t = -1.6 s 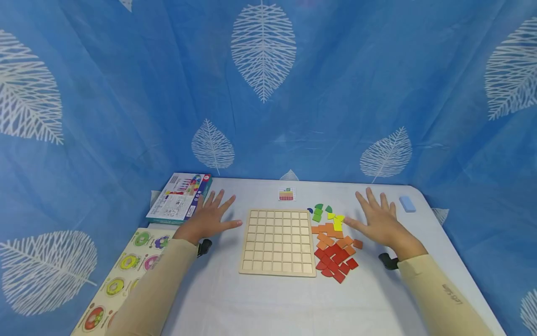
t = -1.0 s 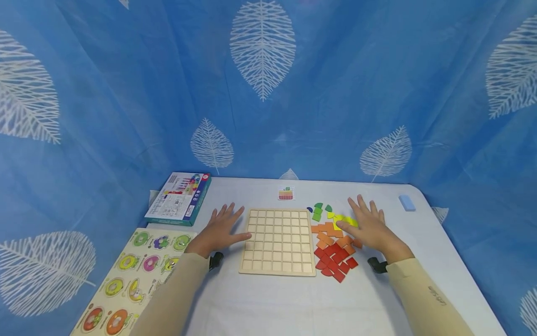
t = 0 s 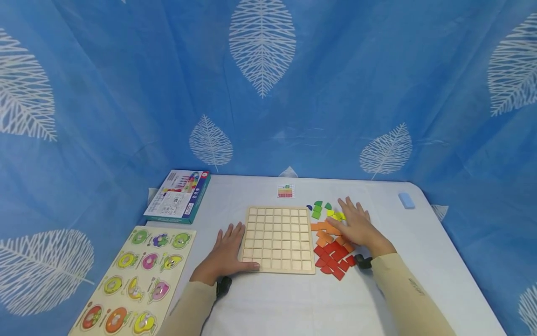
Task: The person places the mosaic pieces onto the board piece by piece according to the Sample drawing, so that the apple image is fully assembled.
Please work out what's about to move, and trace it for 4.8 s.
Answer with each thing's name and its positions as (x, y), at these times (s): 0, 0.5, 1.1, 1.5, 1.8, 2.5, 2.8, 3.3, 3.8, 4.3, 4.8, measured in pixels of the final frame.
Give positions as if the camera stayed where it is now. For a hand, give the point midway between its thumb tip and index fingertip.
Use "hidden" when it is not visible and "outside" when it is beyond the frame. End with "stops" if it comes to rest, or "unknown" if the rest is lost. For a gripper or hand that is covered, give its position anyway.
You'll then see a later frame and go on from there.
dark green quarter-circle tile: (318, 203) (318, 203) (318, 203) (318, 203) (318, 203) (319, 203) (319, 203) (320, 201) (316, 200) (296, 204) (284, 209)
right hand: (336, 210) (330, 207) (325, 204) (323, 201) (321, 201) (321, 204) (322, 204) (322, 203) (318, 201) (299, 205) (285, 210)

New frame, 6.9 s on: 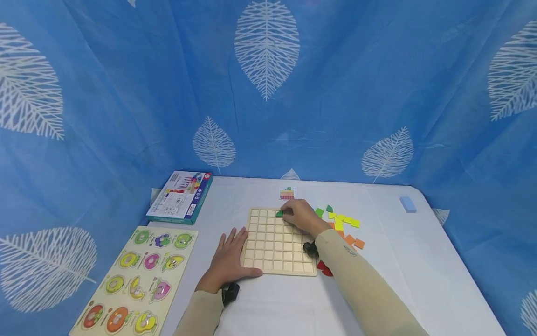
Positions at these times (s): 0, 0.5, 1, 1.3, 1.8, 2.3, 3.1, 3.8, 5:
light green square tile: (319, 211) (319, 211) (319, 211) (319, 211) (319, 211) (320, 212) (320, 212) (315, 212) (299, 214)
right hand: (283, 214) (300, 210) (325, 206) (326, 210) (319, 211) (320, 212) (319, 213) (314, 212) (299, 213)

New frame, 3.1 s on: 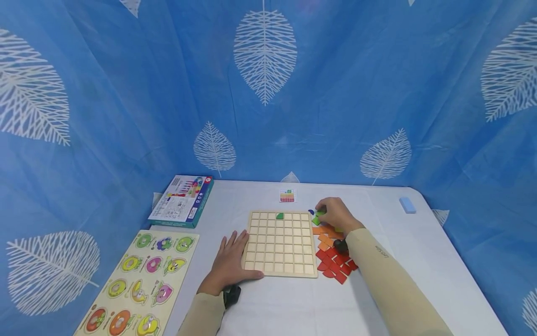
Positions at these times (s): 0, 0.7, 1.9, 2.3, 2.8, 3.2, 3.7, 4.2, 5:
light green square tile: (320, 214) (315, 214) (299, 215) (292, 216) stops
right hand: (318, 215) (314, 214) (299, 215) (291, 216) (288, 217) (287, 217) (289, 217) (303, 210) (316, 220)

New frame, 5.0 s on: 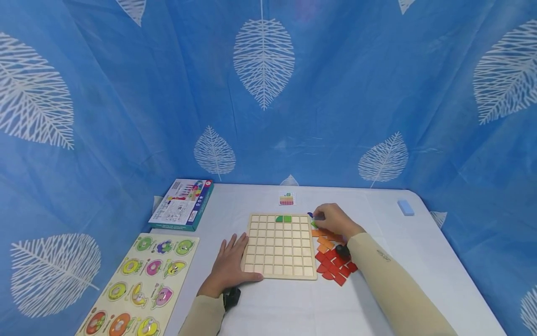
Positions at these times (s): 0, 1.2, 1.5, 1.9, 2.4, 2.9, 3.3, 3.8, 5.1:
light green square tile: (315, 223) (316, 223) (316, 223) (316, 223) (315, 223) (315, 222) (306, 222) (292, 223) (279, 226)
right hand: (315, 222) (316, 226) (317, 226) (317, 226) (315, 226) (315, 224) (307, 223) (293, 224) (280, 227)

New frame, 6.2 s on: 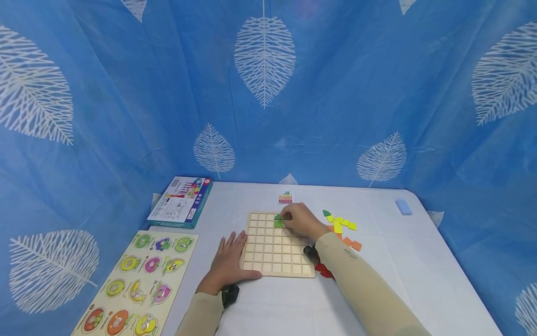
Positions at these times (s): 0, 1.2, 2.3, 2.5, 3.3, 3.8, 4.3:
dark green quarter-circle tile: (326, 213) (326, 213) (326, 213) (325, 213) (324, 214) (322, 214) (316, 215)
right hand: (283, 221) (330, 211) (326, 215) (325, 216) (324, 218) (323, 216) (315, 215)

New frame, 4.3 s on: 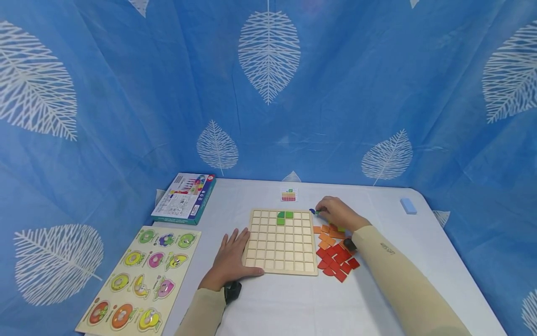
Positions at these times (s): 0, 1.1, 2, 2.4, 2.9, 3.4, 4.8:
dark green quarter-circle tile: (319, 214) (293, 222) (290, 222) stops
right hand: (319, 214) (294, 222) (290, 224) (289, 225) (288, 224) (288, 223) (315, 207)

